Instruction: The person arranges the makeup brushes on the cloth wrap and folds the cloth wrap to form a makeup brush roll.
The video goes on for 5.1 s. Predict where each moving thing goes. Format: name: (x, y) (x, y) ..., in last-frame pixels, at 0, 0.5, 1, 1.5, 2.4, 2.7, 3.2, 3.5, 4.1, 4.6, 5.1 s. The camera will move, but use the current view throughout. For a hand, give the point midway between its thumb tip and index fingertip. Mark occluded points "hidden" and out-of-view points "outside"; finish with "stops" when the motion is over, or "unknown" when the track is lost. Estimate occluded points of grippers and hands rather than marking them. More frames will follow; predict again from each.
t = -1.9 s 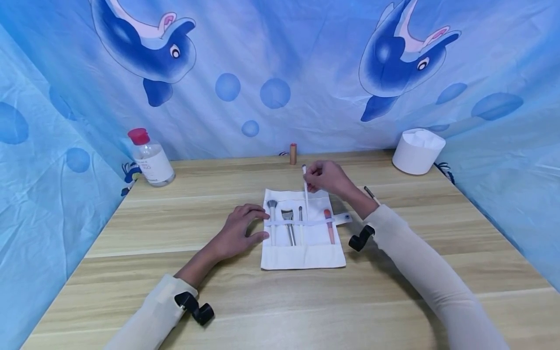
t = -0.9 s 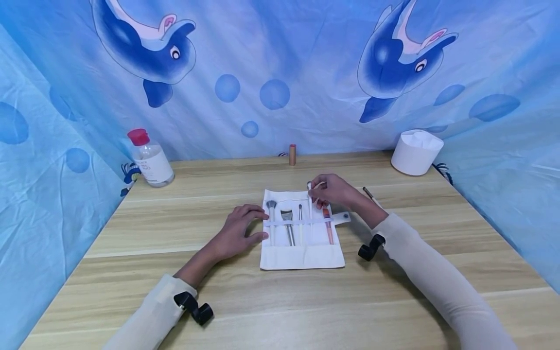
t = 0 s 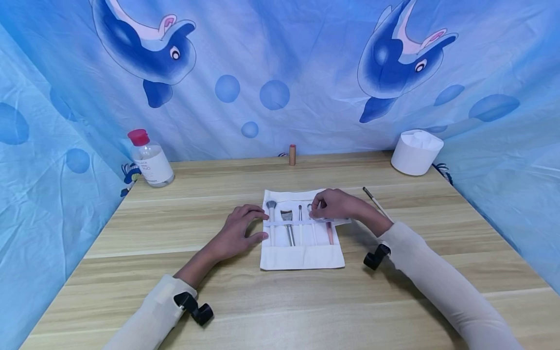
slim beige makeup brush with dark tip: (377, 204) (377, 204) (377, 204) (378, 204) (343, 182) (329, 182) (318, 191) (317, 196) (318, 208) (319, 217) (320, 225)
right hand: (308, 215) (333, 187) (367, 194) (368, 198) (335, 165) (324, 166) (314, 177) (313, 182) (313, 191) (313, 195) (314, 210)

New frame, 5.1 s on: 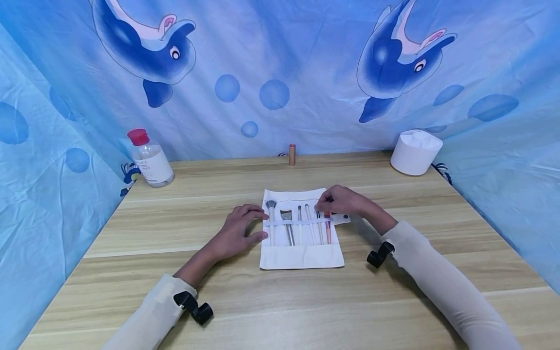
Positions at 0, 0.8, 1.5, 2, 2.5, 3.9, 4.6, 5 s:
white cloth brush wrap: (301, 229) (301, 229) (301, 230) (305, 231) (317, 232) (313, 230) stops
slim white makeup brush: (310, 225) (310, 225) (310, 225) (313, 226) (321, 221) (315, 214) stops
slim beige makeup brush with dark tip: (319, 225) (319, 227) (319, 227) (323, 226) (327, 214) (315, 209) stops
left hand: (262, 228) (258, 222) (257, 210) (257, 212) (263, 242) (272, 265) (274, 246) (277, 244)
right hand: (313, 210) (341, 185) (341, 216) (337, 224) (327, 207) (349, 256) (349, 246) (347, 246)

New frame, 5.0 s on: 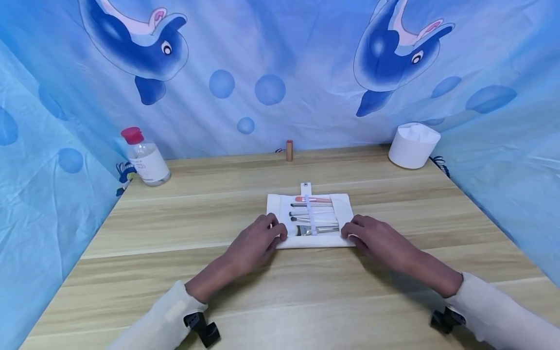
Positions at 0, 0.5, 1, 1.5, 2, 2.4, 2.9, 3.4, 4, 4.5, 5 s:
slim beige makeup brush with dark tip: (312, 205) (313, 205) (312, 205) (312, 205) (310, 204) (311, 205) (309, 212) (309, 212) (310, 212) (308, 218) (307, 217)
left hand: (276, 241) (278, 243) (278, 235) (279, 238) (279, 238) (278, 234) (272, 230) (274, 220) (275, 227) (274, 223) (275, 222)
right hand: (345, 242) (340, 244) (342, 235) (348, 233) (343, 230) (343, 232) (340, 231) (337, 224) (337, 228) (334, 221) (332, 223)

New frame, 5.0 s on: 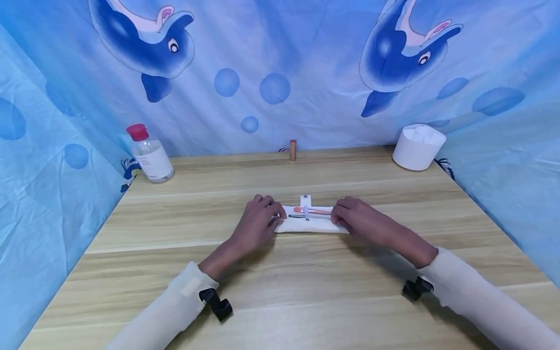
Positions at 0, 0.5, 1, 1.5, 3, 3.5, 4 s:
right hand: (335, 223) (334, 228) (331, 222) (332, 222) (312, 213) (301, 213) (300, 217)

